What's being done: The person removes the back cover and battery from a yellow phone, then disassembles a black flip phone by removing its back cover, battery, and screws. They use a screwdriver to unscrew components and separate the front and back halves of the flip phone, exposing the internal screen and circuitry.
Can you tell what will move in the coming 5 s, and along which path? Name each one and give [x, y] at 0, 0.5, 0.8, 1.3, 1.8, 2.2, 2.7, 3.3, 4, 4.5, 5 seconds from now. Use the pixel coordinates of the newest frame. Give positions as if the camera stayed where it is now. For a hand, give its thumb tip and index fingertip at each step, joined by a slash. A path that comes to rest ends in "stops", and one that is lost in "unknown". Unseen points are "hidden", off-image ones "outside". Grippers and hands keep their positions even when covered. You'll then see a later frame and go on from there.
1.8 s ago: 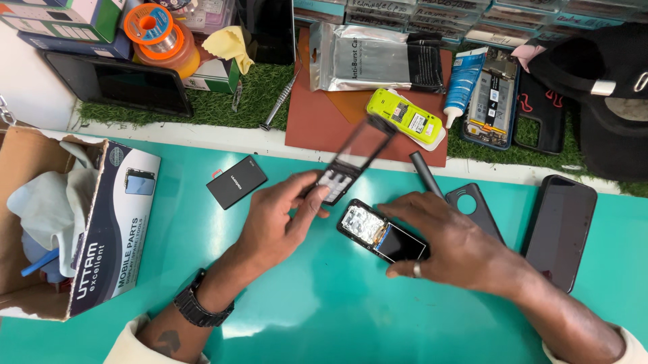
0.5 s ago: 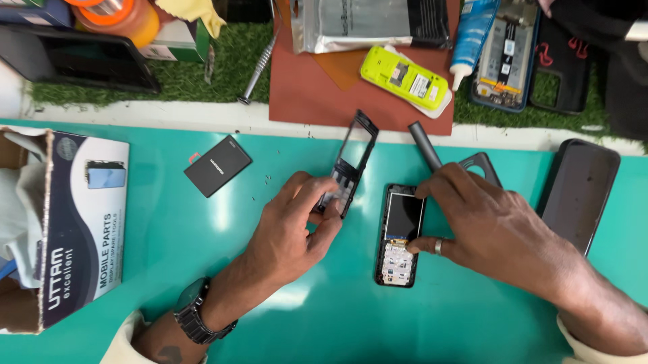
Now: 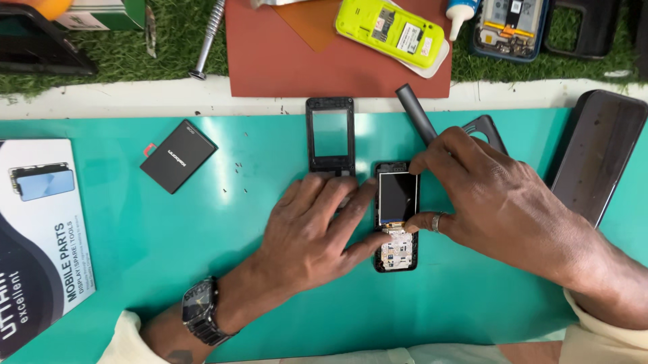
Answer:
black phone front housing with keypad: [332, 159] [312, 138] stops
black phone body with screen and circuit board: [397, 216] [397, 217] [397, 216] [396, 221] [395, 242] [395, 240] [394, 217] [384, 209] [386, 209] [386, 213] [382, 218]
gray electric screwdriver: [428, 134] [428, 134] [428, 134] [428, 134] [428, 134] [422, 150] [447, 146] stops
dark back cover with round camera hole: [488, 138] [488, 138] [488, 138] [488, 138] [488, 138] [488, 138] [489, 160] [486, 156] [486, 156] [490, 185] [484, 170]
left hand: [384, 237]/[364, 187] [398, 251]/[380, 174] [396, 251]/[381, 173] [379, 253]/[392, 238] [376, 297]/[389, 232] [372, 318]/[392, 230] [378, 283]/[388, 218] [371, 242]/[369, 200] [373, 251]/[367, 206] [374, 255]/[371, 207] [366, 256]/[369, 208]
right hand: [416, 230]/[420, 167] [418, 232]/[420, 171] [417, 230]/[420, 168] [443, 282]/[442, 227] [434, 285]/[436, 234] [430, 243]/[429, 216] [421, 234]/[425, 203] [433, 211]/[446, 191] [471, 165]/[491, 148] [469, 148]/[481, 126] [248, 100]/[197, 77]

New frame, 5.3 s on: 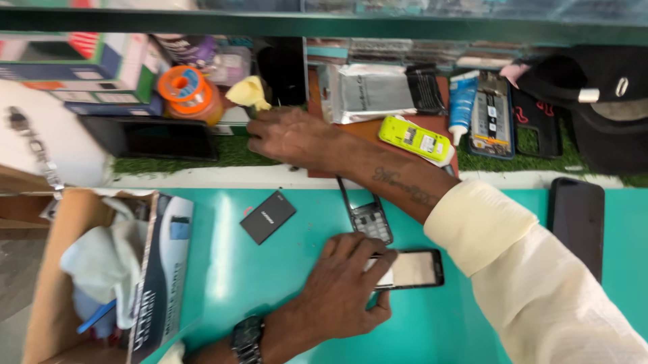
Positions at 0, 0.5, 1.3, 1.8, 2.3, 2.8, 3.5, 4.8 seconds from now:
dark back cover with round camera hole: [491, 215] [484, 202] stops
thin metal razor blade: [250, 114] [442, 271] [439, 230] [436, 227] [432, 223] [431, 224] [430, 224] [429, 232]
left hand: [382, 297]/[392, 255] [398, 306]/[395, 251] [400, 308]/[393, 255] [402, 305]/[394, 253] stops
right hand: [276, 151]/[261, 145] [460, 296]/[451, 274] [438, 245]/[434, 232] [426, 241]/[429, 227] [430, 237]/[430, 228] [429, 241]/[427, 226] [434, 239]/[429, 230] [429, 243]/[427, 233]

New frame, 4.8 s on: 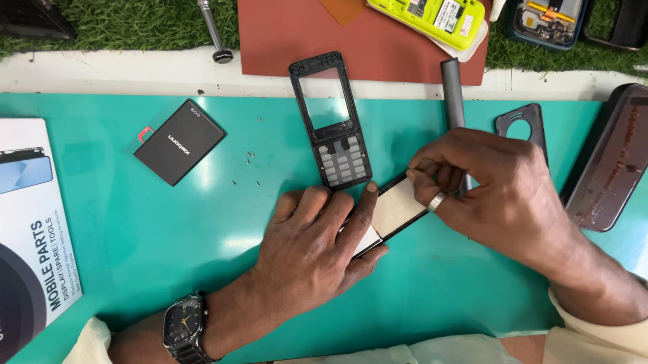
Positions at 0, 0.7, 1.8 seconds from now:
thin metal razor blade: [425, 167] [430, 147] [403, 237]
right hand: [422, 180]/[421, 166] [429, 170]/[421, 155] [415, 255]/[418, 245]

